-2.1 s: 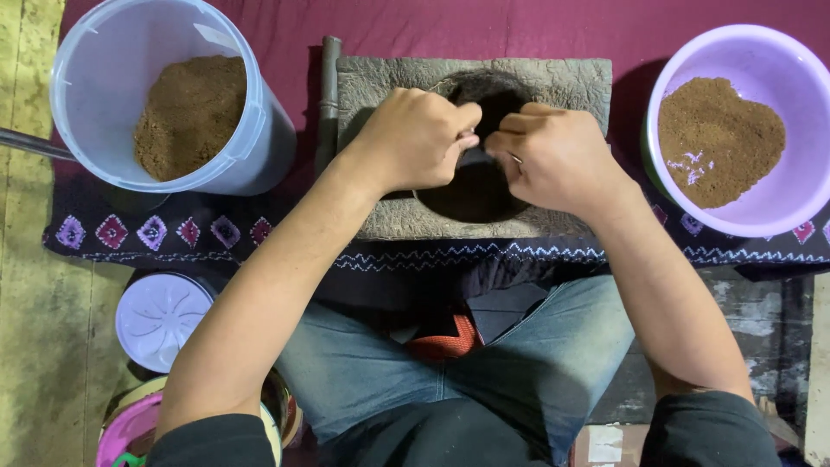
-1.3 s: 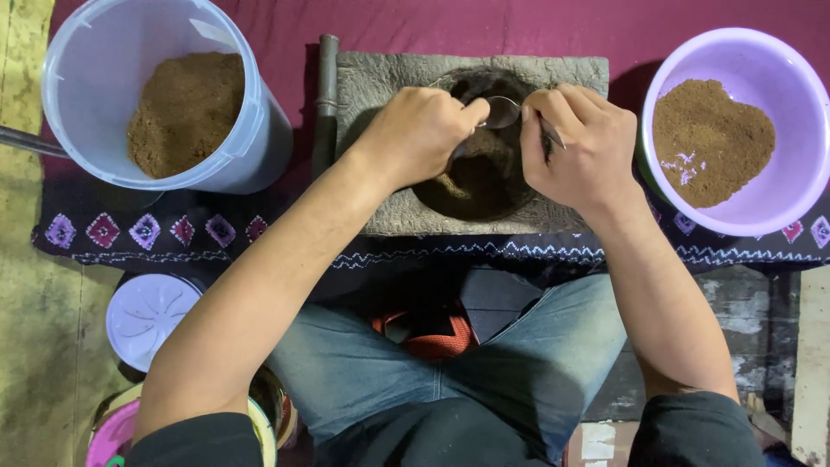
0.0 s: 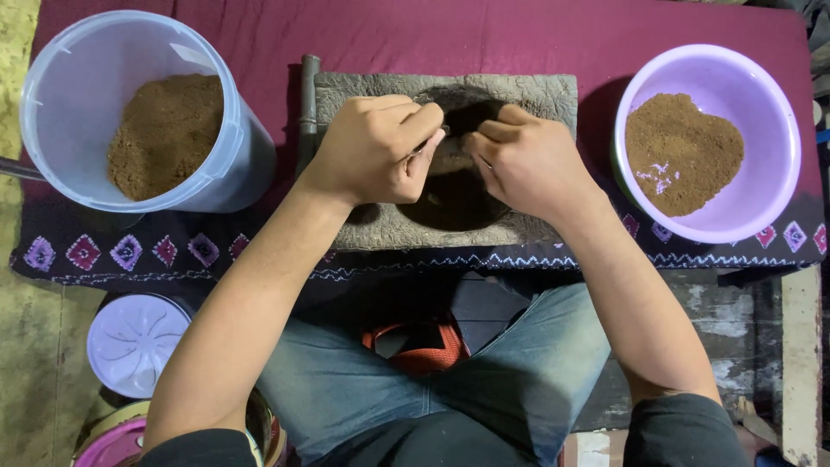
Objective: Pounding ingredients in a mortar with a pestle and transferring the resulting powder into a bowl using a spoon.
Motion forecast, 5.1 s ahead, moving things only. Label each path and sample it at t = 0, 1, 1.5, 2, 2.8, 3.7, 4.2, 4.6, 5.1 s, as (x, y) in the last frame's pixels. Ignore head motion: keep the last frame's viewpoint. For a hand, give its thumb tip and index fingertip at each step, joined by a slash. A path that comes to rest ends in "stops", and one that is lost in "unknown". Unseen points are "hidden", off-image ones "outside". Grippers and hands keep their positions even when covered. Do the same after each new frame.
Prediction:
metal spoon: (467, 147) (472, 148) (475, 174) (478, 127) (474, 165) (471, 155) (511, 151) (498, 122) (502, 147)
metal spoon with dark handle: (418, 150) (418, 135) (442, 139) (432, 135) (444, 145) (422, 146) (451, 163) (441, 159) (438, 165)
left hand: (433, 131)/(421, 141) (427, 126)/(421, 131) (424, 141)/(439, 129) (433, 138)/(428, 143) (439, 137)/(438, 140) (430, 130)/(421, 143) (431, 162)/(449, 150) (405, 162)/(428, 146) (421, 166)/(429, 151)
right hand: (480, 148)/(488, 149) (499, 151)/(481, 144) (480, 161)/(489, 168) (494, 134)/(480, 112) (489, 160)/(499, 171) (487, 146)/(495, 152) (508, 126)/(501, 127) (504, 120)/(506, 126) (502, 133)/(508, 140)

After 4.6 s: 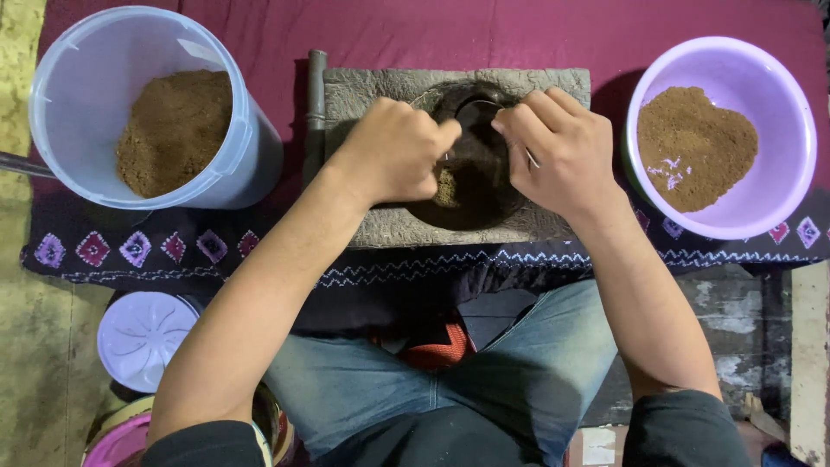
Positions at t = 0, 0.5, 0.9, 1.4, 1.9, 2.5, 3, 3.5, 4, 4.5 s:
metal spoon: (501, 119) (504, 145) (503, 130) (469, 142) (465, 180) (473, 191) (491, 149) (473, 160) (473, 158) (474, 185)
metal spoon with dark handle: (444, 157) (441, 163) (441, 151) (414, 120) (422, 110) (424, 114) (425, 112) (426, 110) stops
left hand: (407, 160)/(431, 144) (423, 164)/(431, 149) (415, 152)/(416, 152) (421, 90)/(419, 107) (426, 93)/(422, 102) (429, 99)/(422, 106) (428, 97)/(421, 109) (428, 94)/(419, 103) (427, 93)/(420, 102) (424, 90)/(418, 94)
right hand: (507, 117)/(509, 124) (504, 131)/(511, 138) (503, 119)/(502, 120) (482, 147)/(471, 133) (472, 186)/(448, 173) (468, 196)/(447, 182) (508, 151)/(491, 143) (494, 156)/(476, 155) (500, 149)/(481, 142) (483, 175)/(486, 176)

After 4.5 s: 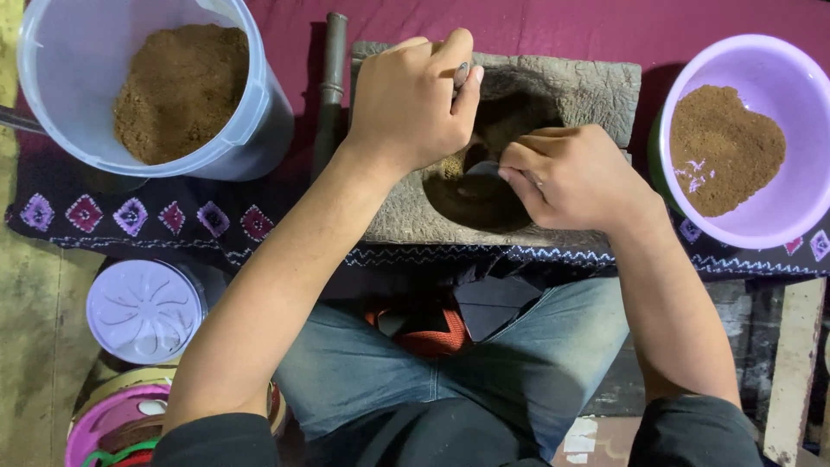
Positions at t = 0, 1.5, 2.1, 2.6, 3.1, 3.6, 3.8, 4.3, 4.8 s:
metal spoon: (503, 174) (513, 137) (543, 131) (531, 148) (516, 146) (515, 186) (524, 184) (564, 175) (733, 169)
metal spoon with dark handle: (459, 83) (457, 74) (457, 81) (460, 84) (467, 103) (466, 105) (461, 103) (462, 91) (466, 112)
left hand: (464, 65)/(458, 69) (464, 65)/(457, 83) (464, 67)/(456, 82) (473, 86)/(447, 97) (480, 108)/(456, 110) (479, 109)/(454, 113) (478, 107)/(451, 115) (487, 92)/(448, 109) (479, 84)/(456, 94)
right hand: (515, 164)/(517, 166) (532, 123)/(523, 127) (551, 131)/(554, 118) (537, 150)/(529, 144) (527, 158)/(525, 152) (513, 185)/(520, 183) (531, 180)/(533, 187) (586, 163)/(580, 178) (786, 168)/(773, 167)

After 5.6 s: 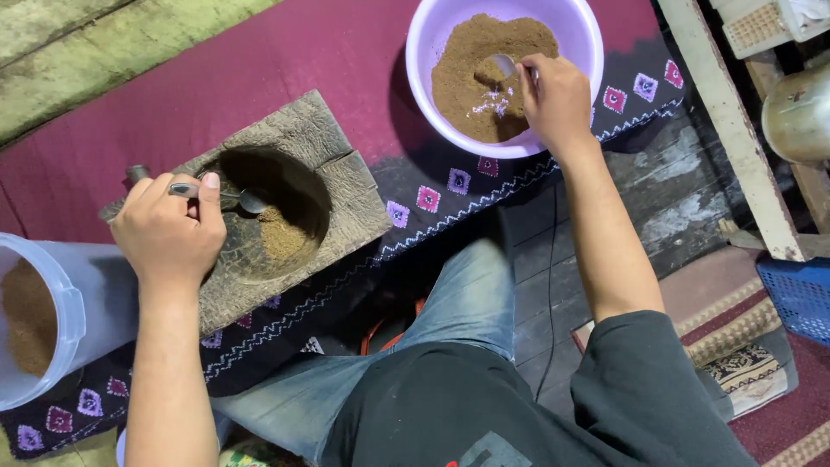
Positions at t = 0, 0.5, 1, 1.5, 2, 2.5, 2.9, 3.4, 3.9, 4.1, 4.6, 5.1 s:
metal spoon: (517, 70) (563, 48) (315, 179) (252, 215) (295, 210) (313, 165) (483, 46) (544, 64) (522, 64) (355, 157) (254, 209) (282, 217)
metal spoon with dark handle: (220, 197) (226, 198) (209, 202) (165, 191) (172, 186) (219, 219) (213, 206) (219, 204) (219, 203) (212, 207) (151, 182) (156, 180)
left hand: (204, 175)/(201, 197) (203, 176)/(204, 196) (168, 173)/(184, 205) (164, 179)/(188, 195) (169, 177)/(187, 191) (185, 176)/(191, 204) (180, 173)/(188, 210) (185, 171)/(190, 209) (182, 164)/(194, 199) (174, 168)/(184, 209) (154, 175)/(179, 190) (154, 172)/(181, 194)
right hand: (521, 68)/(525, 70) (580, 54)/(578, 51) (346, 188)/(332, 186) (261, 218)/(247, 205) (302, 195)/(300, 196) (316, 140)/(323, 162) (507, 21)/(499, 28) (551, 66)/(550, 59) (554, 74)/(546, 69) (382, 170)/(381, 167) (277, 209)/(257, 200) (288, 207)/(283, 203)

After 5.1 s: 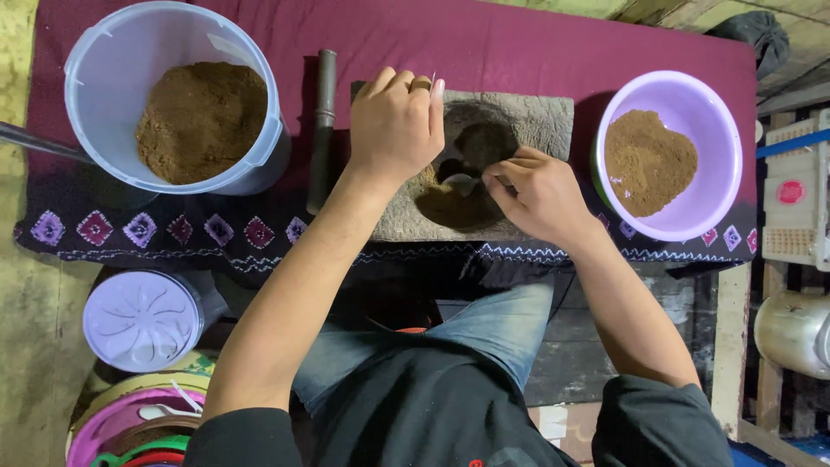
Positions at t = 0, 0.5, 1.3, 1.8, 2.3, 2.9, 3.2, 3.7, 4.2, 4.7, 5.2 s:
metal spoon: (480, 183) (522, 169) (739, 206) (765, 191) (658, 201) (462, 181) (454, 180) (449, 177) (457, 161) (468, 172) (500, 167)
metal spoon with dark handle: (423, 86) (426, 87) (429, 135) (426, 138) (427, 145) (408, 97) stops
left hand: (435, 80)/(424, 109) (438, 85)/(426, 114) (433, 90)/(410, 115) (429, 92)/(406, 118) (430, 97)/(403, 127) (427, 100)/(410, 115) (415, 88)/(410, 116) (423, 92)/(408, 109) stops
right hand: (494, 179)/(490, 173) (546, 154)/(536, 149) (766, 208)/(756, 206) (756, 210)/(768, 197) (683, 218)/(666, 215) (477, 178)/(474, 181) (472, 180)/(465, 174) (468, 167)/(463, 172) (470, 161)/(464, 157) (479, 168)/(477, 167) (514, 157)/(508, 180)

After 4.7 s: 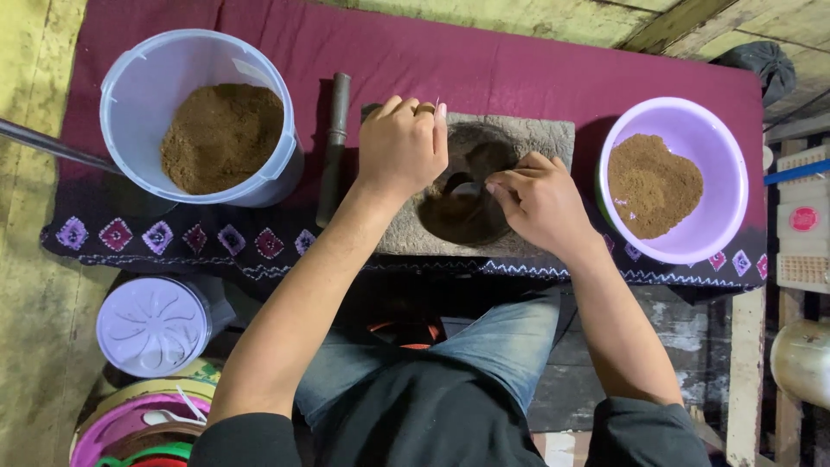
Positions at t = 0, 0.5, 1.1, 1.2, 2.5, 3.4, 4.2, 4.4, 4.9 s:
metal spoon: (482, 187) (514, 183) (715, 190) (748, 211) (501, 224) (483, 172) (466, 183) (466, 177) (475, 198)
metal spoon with dark handle: (428, 110) (429, 108) (438, 153) (436, 149) (437, 156) (426, 111) stops
right hand: (493, 184)/(491, 182) (529, 174)/(521, 196) (749, 189)/(733, 187) (777, 213)/(761, 211) (511, 218)/(508, 222) (493, 177)/(490, 173) (481, 189)/(470, 186) (476, 183)/(470, 178) (484, 197)/(487, 200)

